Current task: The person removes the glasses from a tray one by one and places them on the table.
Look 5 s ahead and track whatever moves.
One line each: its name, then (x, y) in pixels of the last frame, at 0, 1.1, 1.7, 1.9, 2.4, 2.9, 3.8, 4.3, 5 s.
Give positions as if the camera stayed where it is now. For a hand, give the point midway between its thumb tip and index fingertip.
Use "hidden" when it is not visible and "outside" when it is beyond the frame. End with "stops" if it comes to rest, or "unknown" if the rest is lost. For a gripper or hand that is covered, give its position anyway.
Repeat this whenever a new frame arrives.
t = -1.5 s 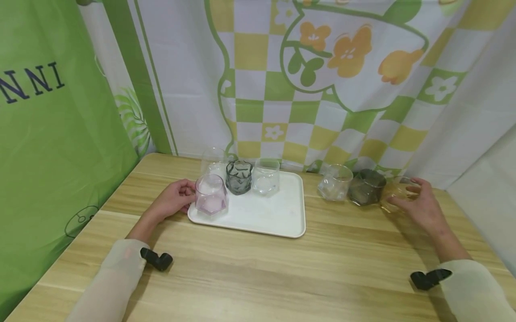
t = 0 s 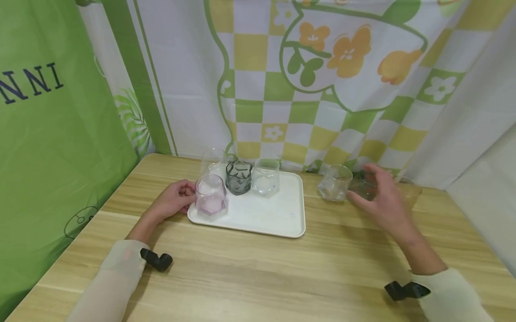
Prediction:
clear glass tumbler: (266, 178) (266, 178) (266, 178) (266, 178) (266, 178) (266, 178) (275, 181) (296, 193) (348, 205)
right hand: (357, 179) (293, 176) (277, 172) (274, 172) (269, 168) (268, 169) (278, 172) (299, 186) (351, 201)

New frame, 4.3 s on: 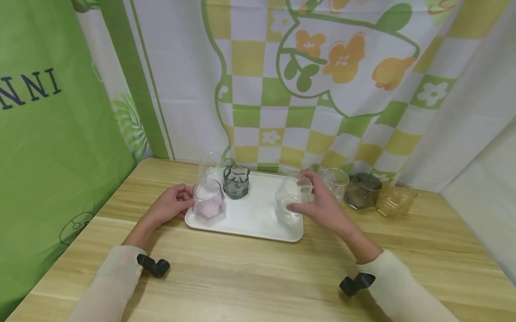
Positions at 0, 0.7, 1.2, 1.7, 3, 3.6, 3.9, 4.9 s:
clear glass tumbler: (293, 197) (346, 208) (382, 219) (411, 228) (432, 216) (428, 211) stops
right hand: (297, 189) (348, 204) (383, 212) (411, 221) (440, 208) (433, 203) (432, 201) (430, 200)

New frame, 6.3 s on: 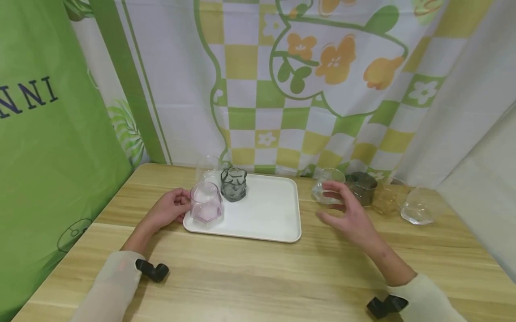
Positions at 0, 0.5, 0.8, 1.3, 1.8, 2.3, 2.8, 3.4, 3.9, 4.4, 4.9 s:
dark gray textured glass: (234, 184) (234, 184) (234, 184) (234, 184) (234, 184) (233, 184) (234, 184) (238, 186) (247, 193) (271, 204) (308, 210)
right hand: (323, 198) (274, 201) (261, 192) (248, 179) (240, 178) (238, 179) (239, 180) (243, 182) (252, 188) (276, 201) (312, 207)

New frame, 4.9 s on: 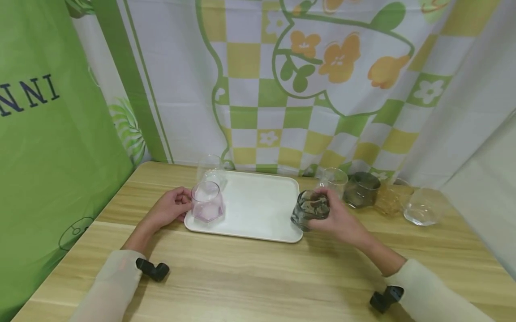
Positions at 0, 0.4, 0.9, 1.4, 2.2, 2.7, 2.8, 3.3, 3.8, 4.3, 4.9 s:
dark gray textured glass: (310, 210) (335, 212) (350, 213) stops
right hand: (314, 207) (340, 208) (354, 209) (358, 209) (357, 207) (357, 207) (358, 206) (342, 203) (292, 209) (252, 208) (228, 203)

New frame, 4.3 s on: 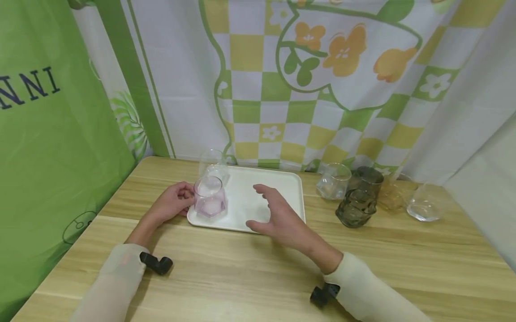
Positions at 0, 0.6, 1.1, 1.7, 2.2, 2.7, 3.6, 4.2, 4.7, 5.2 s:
pink faceted glass: (210, 197) (210, 197) (210, 197) (210, 197) (210, 198) (210, 198) (222, 198) (264, 203) (306, 211) (340, 225)
right hand: (255, 203) (231, 199) (219, 194) (213, 192) (212, 193) (213, 193) (226, 194) (266, 197) (308, 206) (344, 219)

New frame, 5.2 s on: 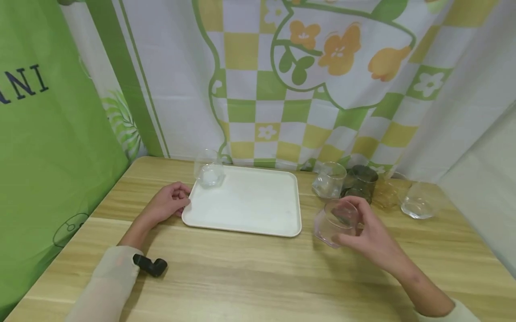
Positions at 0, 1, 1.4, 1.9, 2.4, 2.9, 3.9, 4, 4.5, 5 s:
pink faceted glass: (335, 224) (386, 227) (389, 221) (390, 216) stops
right hand: (339, 218) (391, 219) (394, 212) (393, 207) (394, 207) (394, 206) (386, 190) (375, 189) (319, 190) (280, 189)

